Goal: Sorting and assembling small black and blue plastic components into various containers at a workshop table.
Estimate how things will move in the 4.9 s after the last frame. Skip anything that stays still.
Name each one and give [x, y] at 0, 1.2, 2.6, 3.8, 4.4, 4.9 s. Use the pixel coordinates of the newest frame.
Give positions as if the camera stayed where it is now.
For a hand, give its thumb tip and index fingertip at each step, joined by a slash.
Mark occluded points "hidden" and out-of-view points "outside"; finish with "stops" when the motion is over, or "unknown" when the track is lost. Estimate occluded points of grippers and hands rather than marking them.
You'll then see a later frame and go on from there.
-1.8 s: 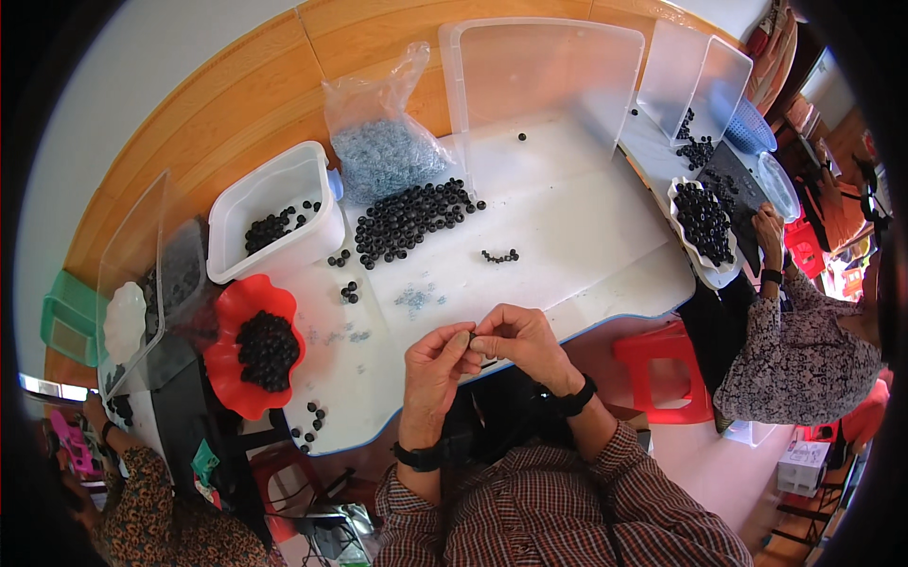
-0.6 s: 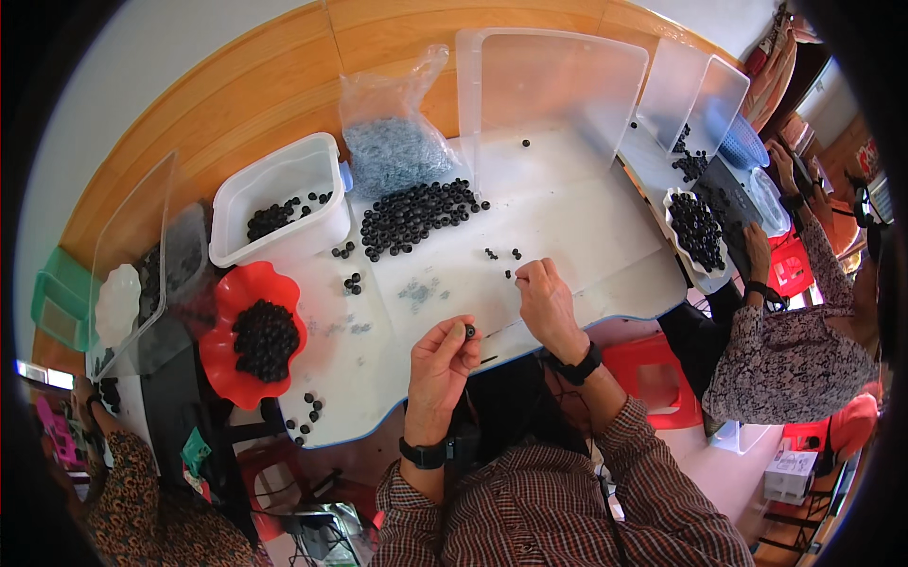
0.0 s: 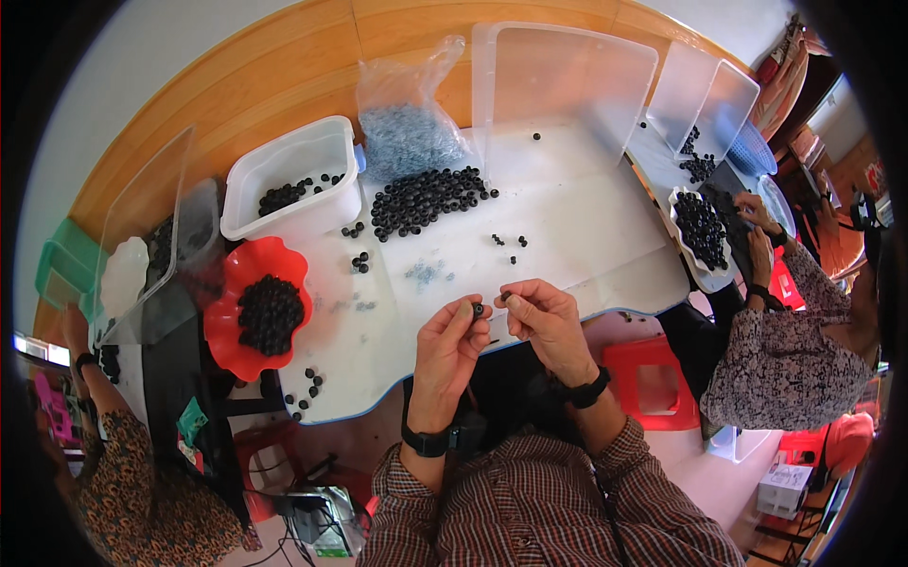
black round plastic shell: [477, 308] [490, 317] hidden [455, 329] hidden hidden
left hand: [464, 305]/[477, 298] [474, 317]/[484, 306] [481, 328]/[481, 319] [440, 332]/[456, 315] [304, 316]/[311, 311] [325, 309]/[328, 303]
right hand: [513, 298]/[504, 292] [498, 323]/[497, 312] [493, 333]/[493, 328] [490, 335]/[485, 326] [492, 325]/[489, 318] [482, 318]/[479, 312]

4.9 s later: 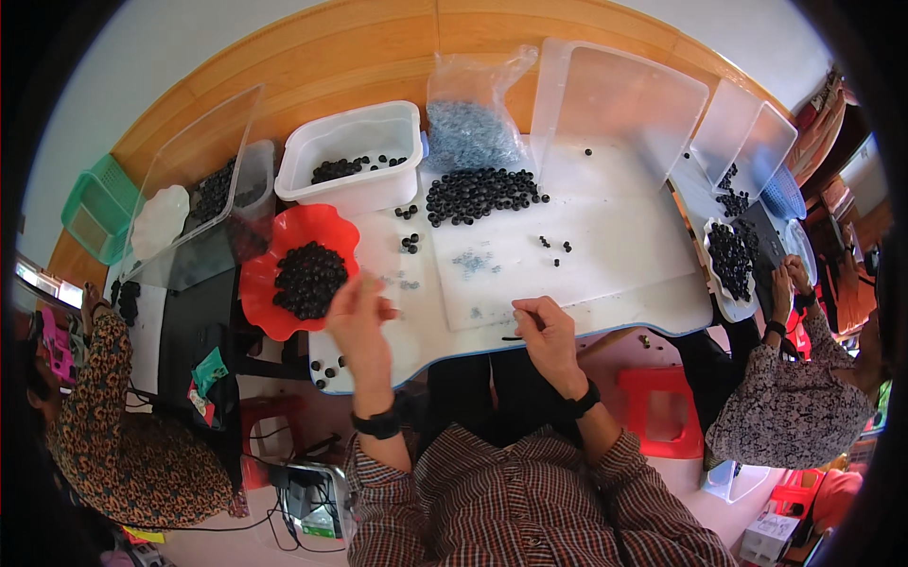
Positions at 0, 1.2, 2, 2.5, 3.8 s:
left hand: [369, 281]/[372, 276] [503, 294]/[502, 299] [494, 224]/[493, 221] [498, 214]/[489, 206] [524, 281]/[533, 275]
right hand: [519, 314]/[516, 307] [512, 313]/[513, 305] [548, 294]/[552, 291] stops

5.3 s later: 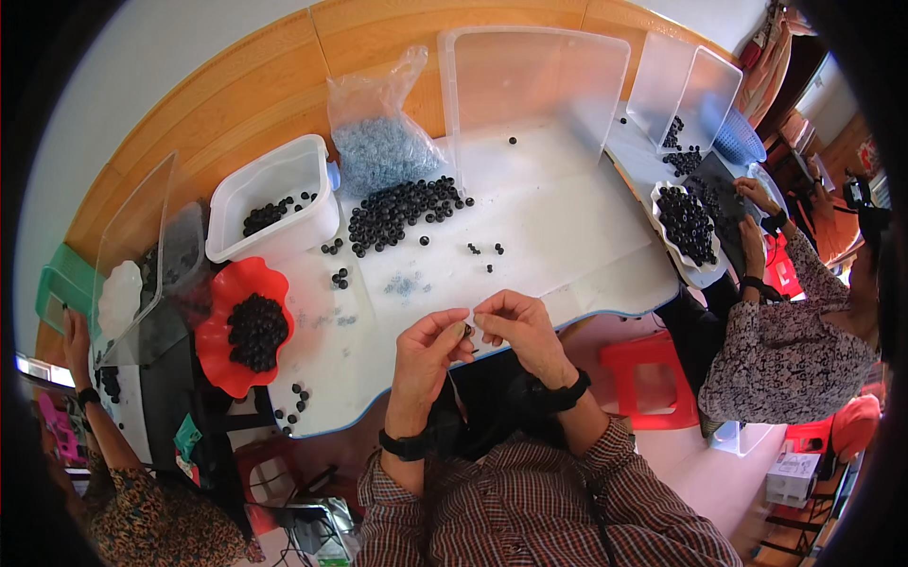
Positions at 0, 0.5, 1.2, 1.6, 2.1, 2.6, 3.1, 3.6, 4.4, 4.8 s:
black round plastic shell: [467, 330] [456, 331] [449, 333] [445, 332] [441, 331] [444, 327] [446, 330] stops
small black plastic insert: [490, 268] [490, 268] [490, 268] [451, 284] [463, 289] [448, 327] hidden hidden hidden hidden
left hand: [457, 325]/[466, 315] [445, 328]/[455, 318] [437, 331]/[448, 321] unknown
right hand: [482, 316]/[481, 314] [492, 282]/[478, 256] [506, 266]/[501, 253] [464, 288]/[462, 281] [469, 292]/[471, 288] [460, 330]/[462, 323] [460, 331]/[462, 324] [458, 336]/[459, 328] stops

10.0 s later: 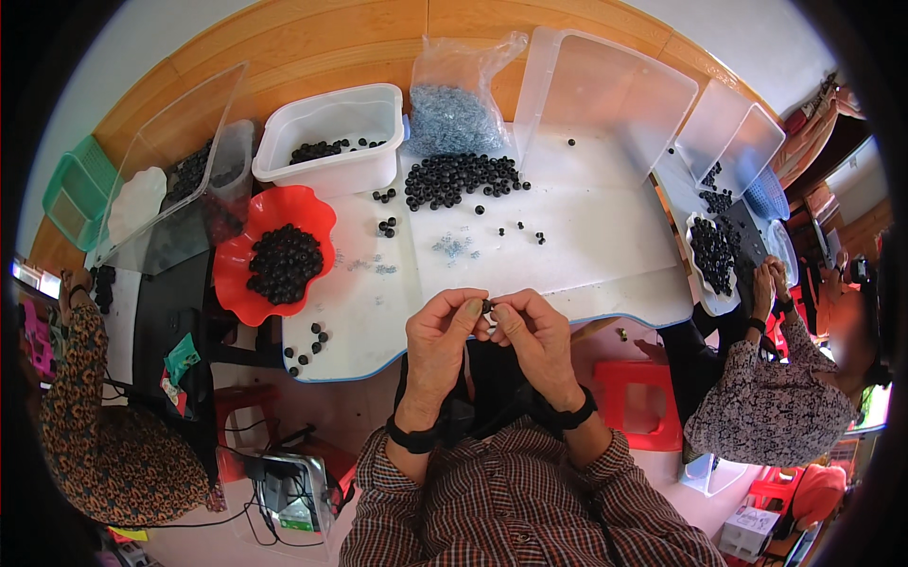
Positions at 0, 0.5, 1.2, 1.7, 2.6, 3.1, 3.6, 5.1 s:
black round plastic shell: [487, 305] [485, 308] [484, 310] [487, 314] [488, 313] [494, 312] [489, 311] [497, 324]
right hand: [501, 310]/[495, 309] [501, 314]/[501, 311] [499, 318]/[498, 313] [498, 322]/[498, 318] [500, 322]/[500, 319] [506, 322]/[504, 317] [494, 329]/[493, 300] [502, 339]/[499, 315]

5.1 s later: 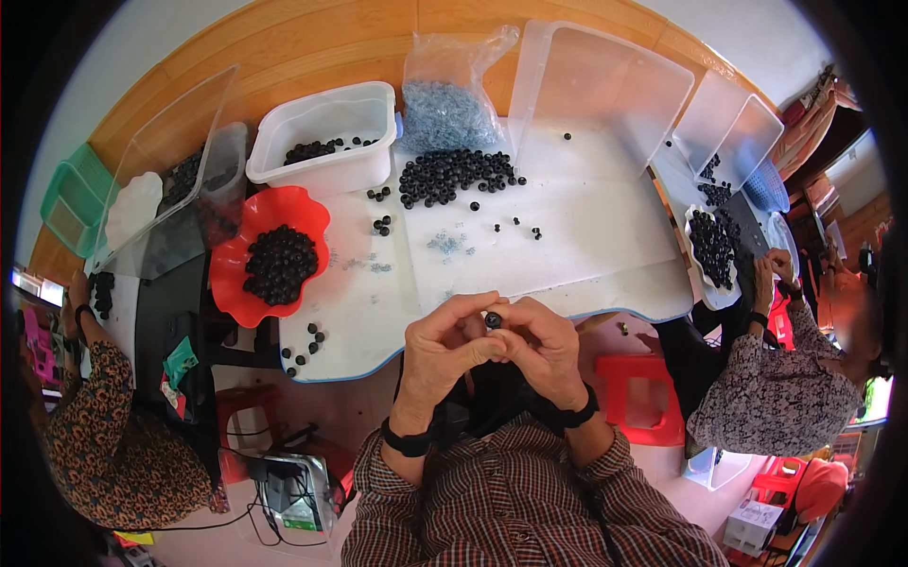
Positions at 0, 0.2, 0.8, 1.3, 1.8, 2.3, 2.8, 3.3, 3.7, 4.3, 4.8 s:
black round plastic shell: [492, 320] [491, 318] [484, 320] [483, 322] [486, 332] [484, 337] [490, 342] [497, 346] [498, 355] [489, 358] [483, 360]
left hand: [501, 343]/[496, 298] [489, 329]/[487, 289] [472, 315]/[482, 301] [469, 318]/[482, 306] [474, 332]/[481, 323] [471, 339]/[475, 331] [475, 339]/[478, 330] [487, 353]/[486, 322] [498, 371]/[498, 331] [492, 354]/[494, 334] [471, 350]/[479, 338]
right hand: [498, 335]/[494, 311] [493, 338]/[489, 300] [493, 328]/[492, 320] [498, 329]/[494, 323] [499, 336]/[501, 330] [485, 354]/[492, 336] [484, 360]/[491, 340] [497, 357]/[500, 334] [495, 365]/[504, 350] [498, 356]/[502, 338] [490, 351]/[481, 336]

